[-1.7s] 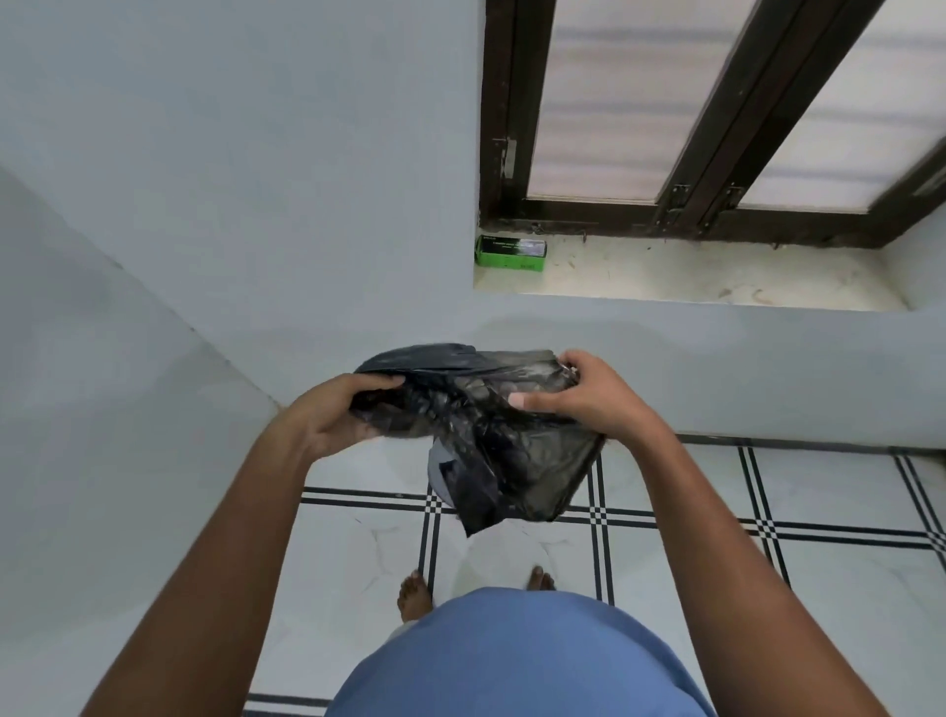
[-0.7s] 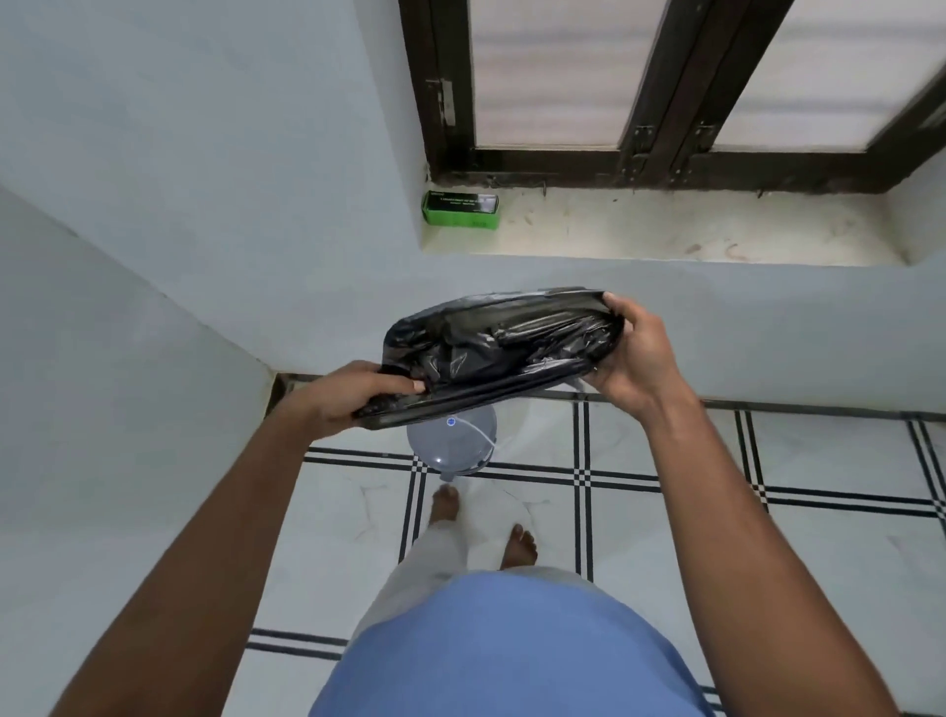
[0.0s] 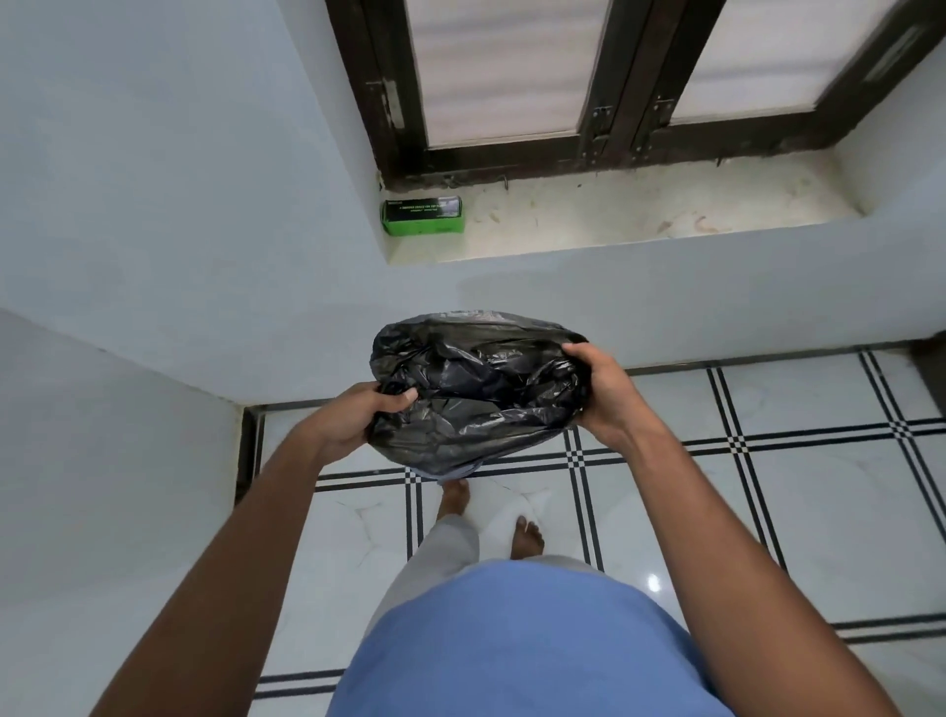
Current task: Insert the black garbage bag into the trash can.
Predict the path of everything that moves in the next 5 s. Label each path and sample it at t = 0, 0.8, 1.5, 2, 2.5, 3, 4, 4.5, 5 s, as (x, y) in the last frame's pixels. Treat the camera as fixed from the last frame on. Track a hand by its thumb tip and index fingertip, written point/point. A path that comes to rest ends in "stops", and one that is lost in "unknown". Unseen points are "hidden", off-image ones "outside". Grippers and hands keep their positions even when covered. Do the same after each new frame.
black garbage bag: (477, 389) (447, 477) (434, 435) (439, 435) (437, 429) (435, 423) (434, 411) (437, 420) (435, 412)
left hand: (419, 395)/(427, 391) (467, 514)/(465, 508) (448, 462)/(442, 446) (385, 459)/(392, 453) (382, 431)/(392, 427) (385, 427)/(394, 421) (403, 379)/(405, 391) (402, 411)/(400, 424) (394, 397)/(400, 401)
right hand: (562, 350)/(539, 361) (456, 443)/(445, 459) (445, 415)/(429, 425) (492, 400)/(480, 416) (502, 399)/(484, 404) (482, 402)/(471, 404) (479, 379)/(477, 393) (479, 400)/(481, 411) (477, 387)/(477, 396)

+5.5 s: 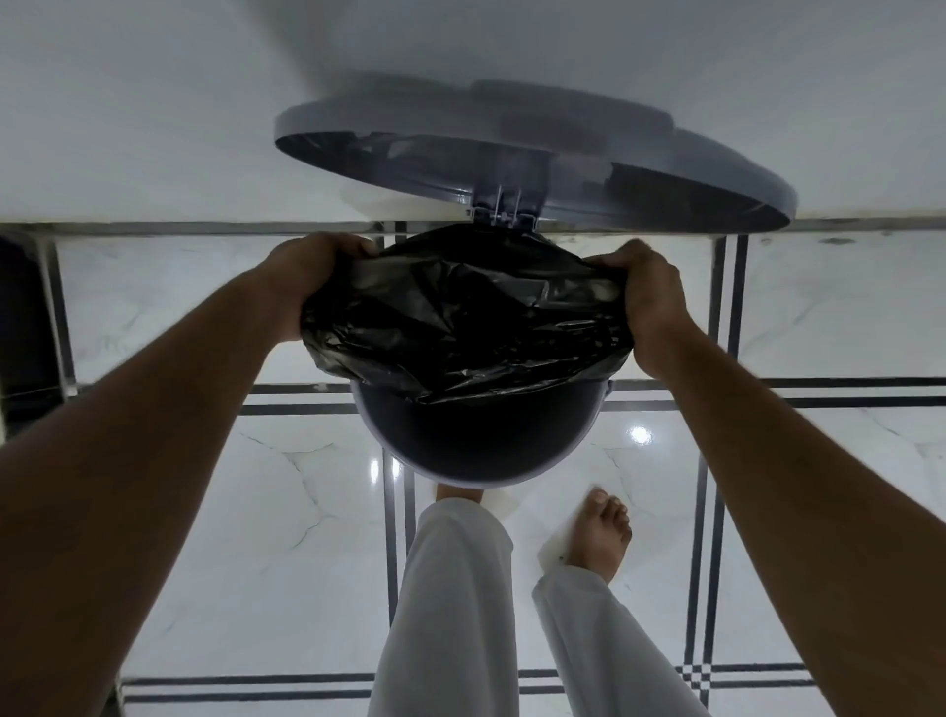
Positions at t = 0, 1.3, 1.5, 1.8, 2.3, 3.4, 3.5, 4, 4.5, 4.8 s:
black garbage bag: (467, 315) (482, 337) (479, 328) (479, 316) (484, 343) (485, 364) (485, 360) (491, 348) stops
left hand: (376, 261)/(382, 264) (334, 343)/(339, 350) (320, 289)/(347, 278) (391, 236)/(395, 255) (386, 225)/(400, 260) (368, 499)/(376, 464) (369, 489)/(371, 457) (368, 445)/(384, 440) (347, 386)/(370, 387) (365, 306)/(393, 321)
right hand: (604, 264)/(582, 271) (593, 325)/(586, 333) (599, 253)/(598, 250) (584, 241)/(591, 282) (581, 260)/(583, 274) (620, 406)/(604, 395) (621, 410)/(602, 394) (628, 424)/(619, 420) (641, 367)/(622, 379) (624, 314)/(587, 334)

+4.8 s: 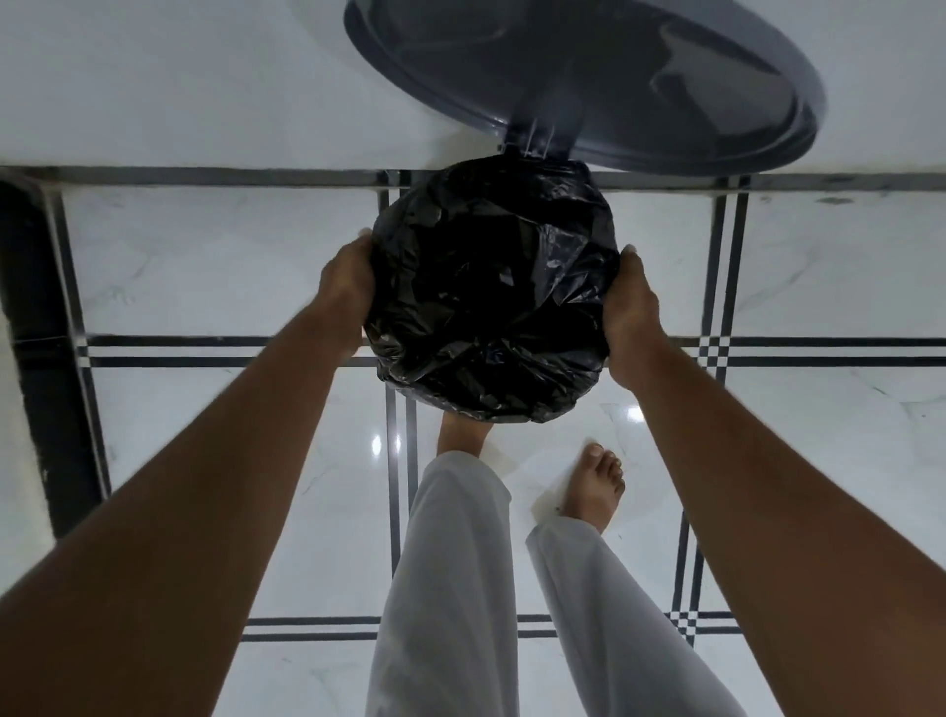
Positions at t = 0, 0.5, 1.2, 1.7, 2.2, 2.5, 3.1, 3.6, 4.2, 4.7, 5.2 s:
black garbage bag: (492, 288) (488, 291) (469, 269) (468, 286) (467, 287) (458, 289) (458, 287) (472, 288) (471, 293) (481, 290) (488, 291)
left hand: (373, 240)/(399, 258) (345, 182)/(339, 193) (498, 312)/(486, 310) (528, 317)/(483, 291) (491, 312)/(495, 301) (500, 338)/(469, 304) (491, 333)/(471, 290) (519, 291)/(509, 291) (398, 201)/(402, 214) (366, 148)/(372, 166) (380, 171)/(380, 190)
right hand: (624, 251)/(587, 276) (616, 226)/(619, 237) (593, 240)/(592, 247) (595, 239)/(590, 246) (594, 234)/(591, 242) (596, 237)/(593, 244) (595, 236)/(592, 245) (628, 213)/(611, 219) (620, 232)/(589, 244) (626, 214)/(598, 236) (644, 215)/(620, 245)

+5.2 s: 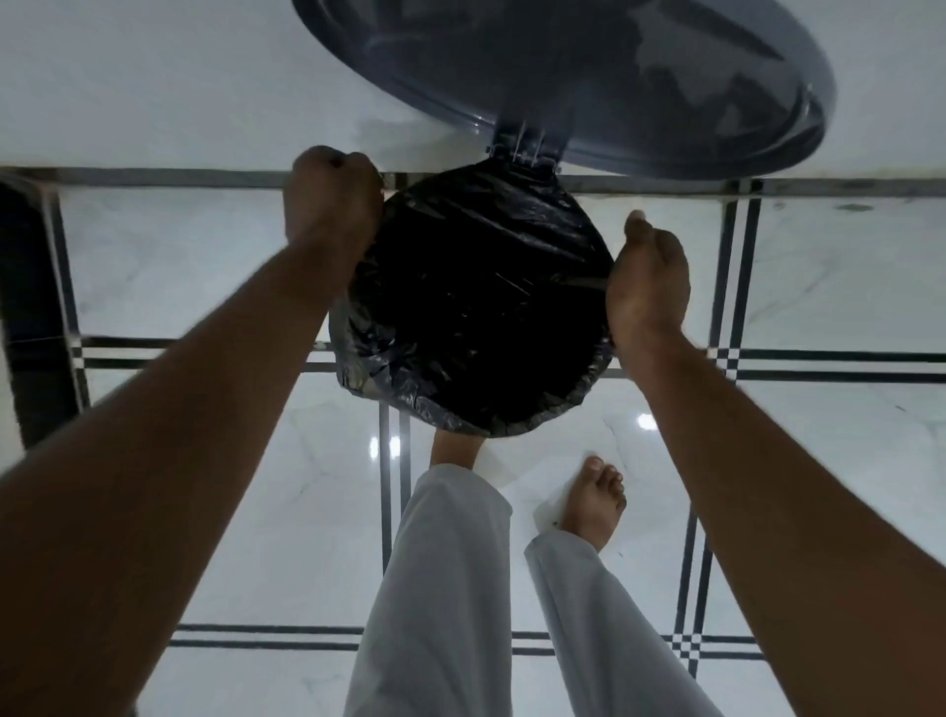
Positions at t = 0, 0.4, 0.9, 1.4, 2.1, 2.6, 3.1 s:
black garbage bag: (476, 299) (479, 301) (482, 299) (484, 304) (481, 337) stops
gray trash can lid: (565, 68) (565, 68) (565, 68) (565, 68) (567, 84) (516, 267) (505, 303)
left hand: (359, 171)/(363, 191) (321, 281)/(375, 296) (320, 265)/(357, 297) (329, 333)/(348, 356) (420, 28)/outside (434, 392)/(403, 315) (481, 428)/(458, 384)
right hand: (640, 220)/(614, 251) (637, 283)/(587, 293) (635, 331)/(598, 335) (648, 321)/(604, 327) (789, 113)/(821, 61) (645, 368)/(687, 284) (557, 428)/(583, 389)

